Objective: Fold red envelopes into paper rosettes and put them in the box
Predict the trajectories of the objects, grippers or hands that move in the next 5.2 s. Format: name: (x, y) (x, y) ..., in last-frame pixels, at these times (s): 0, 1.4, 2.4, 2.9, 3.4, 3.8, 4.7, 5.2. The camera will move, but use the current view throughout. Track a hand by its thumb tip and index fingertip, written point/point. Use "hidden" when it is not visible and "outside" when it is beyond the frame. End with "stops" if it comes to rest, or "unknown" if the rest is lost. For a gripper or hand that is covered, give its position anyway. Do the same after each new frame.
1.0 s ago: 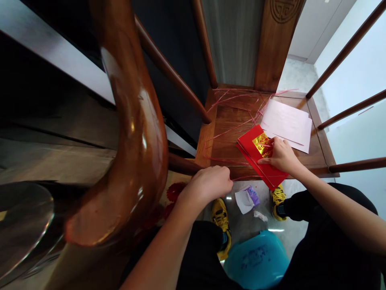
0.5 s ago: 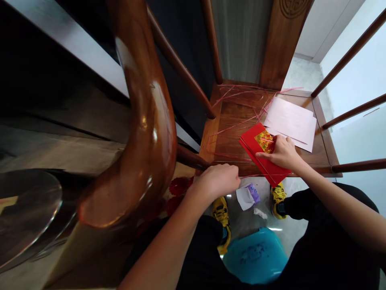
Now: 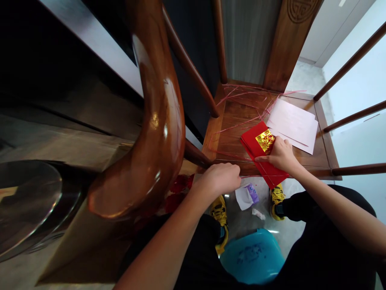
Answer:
stack of red envelopes with gold foil: (265, 152) (285, 125) (282, 125) (289, 128) (287, 126) (282, 136) (288, 130) (288, 126)
pink plastic string: (249, 176) hidden (257, 147) (259, 138) (301, 127) (256, 133) (282, 115) (263, 126)
left hand: (236, 177)/(234, 183) (271, 154)/(272, 158) (237, 145)/(238, 150) (239, 124)/(240, 130) (272, 138)/(272, 147) (217, 110)/(219, 112) (260, 133)/(255, 123) (253, 121)/(236, 107)
right hand: (257, 157)/(270, 146) (272, 134)/(277, 125) (289, 130)/(292, 126) (287, 128)/(287, 123) (280, 131)/(284, 126) (279, 138)/(279, 132) (286, 125)/(285, 125) (285, 124)/(284, 123)

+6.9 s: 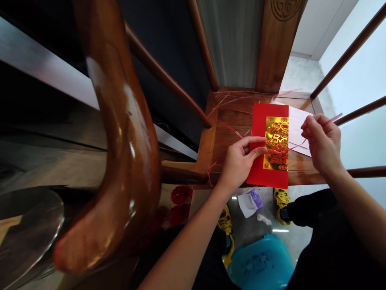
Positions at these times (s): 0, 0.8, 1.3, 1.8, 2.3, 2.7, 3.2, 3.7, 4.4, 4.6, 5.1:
stack of red envelopes with gold foil: (270, 146) (262, 137) (263, 136) (267, 133) (265, 180) (264, 168) (259, 161) (259, 162) (257, 163) (258, 162) (260, 162)
pink plastic string: (294, 147) (267, 140) (265, 142) (261, 137) (271, 149) (273, 142) (268, 164) (273, 178) (277, 185) (277, 183) (265, 137)
left hand: (271, 148)/(266, 141) (255, 138)/(255, 140) (254, 139)/(255, 141) (239, 132)/(239, 136) unknown
right hand: (307, 115)/(306, 130) (275, 139)/(279, 144) (271, 144)/(276, 147) (279, 139)/(281, 145) (287, 158)/(279, 153) (278, 175)/(264, 180) (270, 173)/(264, 174) (281, 208)/(275, 202) (270, 160)/(269, 165) (267, 154)/(267, 157) (271, 124)/(273, 126)

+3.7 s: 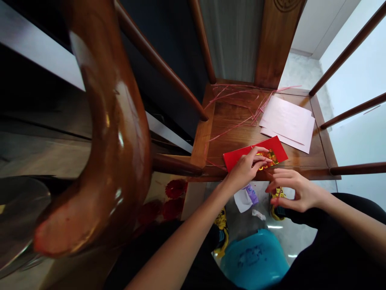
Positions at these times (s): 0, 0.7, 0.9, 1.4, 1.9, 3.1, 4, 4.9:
pink plastic string: (268, 172) (273, 180) (273, 178) (262, 132) (254, 130) (247, 135) (249, 137) (264, 171)
left hand: (266, 161)/(269, 153) (266, 165)/(269, 154) (265, 165)/(266, 146) (263, 165)/(257, 132) (263, 165)/(253, 133) (265, 164)/(244, 128) (264, 161)/(252, 137) (255, 156)/(264, 158)
right hand: (274, 202)/(269, 196) (266, 155)/(265, 160) (264, 149)/(263, 151) (268, 118)/(271, 121) (251, 110)/(255, 114) (238, 108)/(244, 112) (247, 122)/(253, 125) (268, 199)/(270, 199)

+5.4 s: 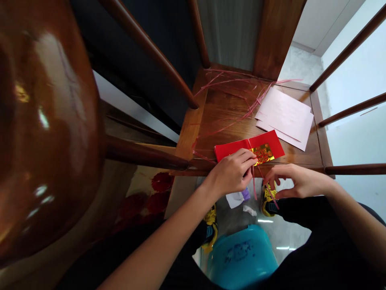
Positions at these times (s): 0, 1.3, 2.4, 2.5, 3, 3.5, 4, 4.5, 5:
pink plastic string: (253, 170) (258, 183) (257, 175) (256, 175) (254, 168) (256, 169) (254, 175) (254, 178) (254, 180)
left hand: (249, 168)/(258, 163) (255, 166)/(258, 166) (256, 167)/(260, 167) (258, 164)/(261, 165) (260, 135)/(259, 137) (269, 146)/(268, 148) (259, 171)/(260, 173) (250, 172)/(261, 175) (254, 177)/(258, 179)
right hand: (273, 199)/(266, 189) (260, 185)/(252, 184) (264, 175)/(261, 164) (264, 170)/(256, 159) (260, 168)/(252, 157) (260, 168)/(251, 158) (259, 170)/(251, 156) (263, 168)/(249, 157) (264, 168)/(249, 157)

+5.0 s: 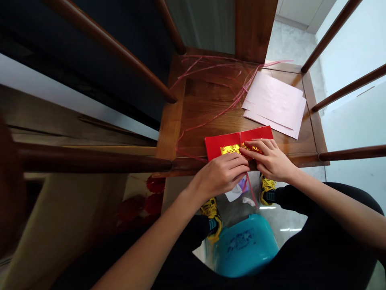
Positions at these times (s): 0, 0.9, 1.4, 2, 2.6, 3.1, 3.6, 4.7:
pink plastic string: (247, 174) (242, 168) (247, 162) (246, 153) (243, 129) (241, 119) (241, 121) (251, 164)
left hand: (246, 171)/(250, 172) (238, 172)/(239, 164) (191, 132)/(183, 102) (239, 159)/(243, 144) (241, 159)/(245, 142) (242, 159)/(246, 141) (244, 173)/(246, 141) (244, 170)/(248, 146)
right hand: (256, 161)/(240, 150) (241, 167)/(240, 154) (246, 158)/(241, 154) (252, 136)/(253, 146) (249, 88)/(250, 112) (240, 82)/(243, 107) (242, 96)/(251, 116) (256, 180)/(254, 177)

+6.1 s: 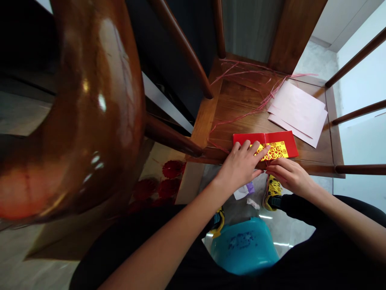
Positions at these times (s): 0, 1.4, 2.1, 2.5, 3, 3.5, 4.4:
pink plastic string: (267, 157) (267, 151) (266, 149) (266, 148) (265, 146) (267, 155) (266, 157)
left hand: (261, 169)/(267, 146) (271, 168)/(268, 160) (271, 165)/(269, 166) (265, 157)/(266, 157) (260, 149)/(258, 152) (262, 147)/(266, 150) (261, 147)/(264, 149)
right hand: (270, 172)/(266, 172) (274, 166)/(271, 168) (274, 164)/(272, 166) (273, 166)/(271, 167) stops

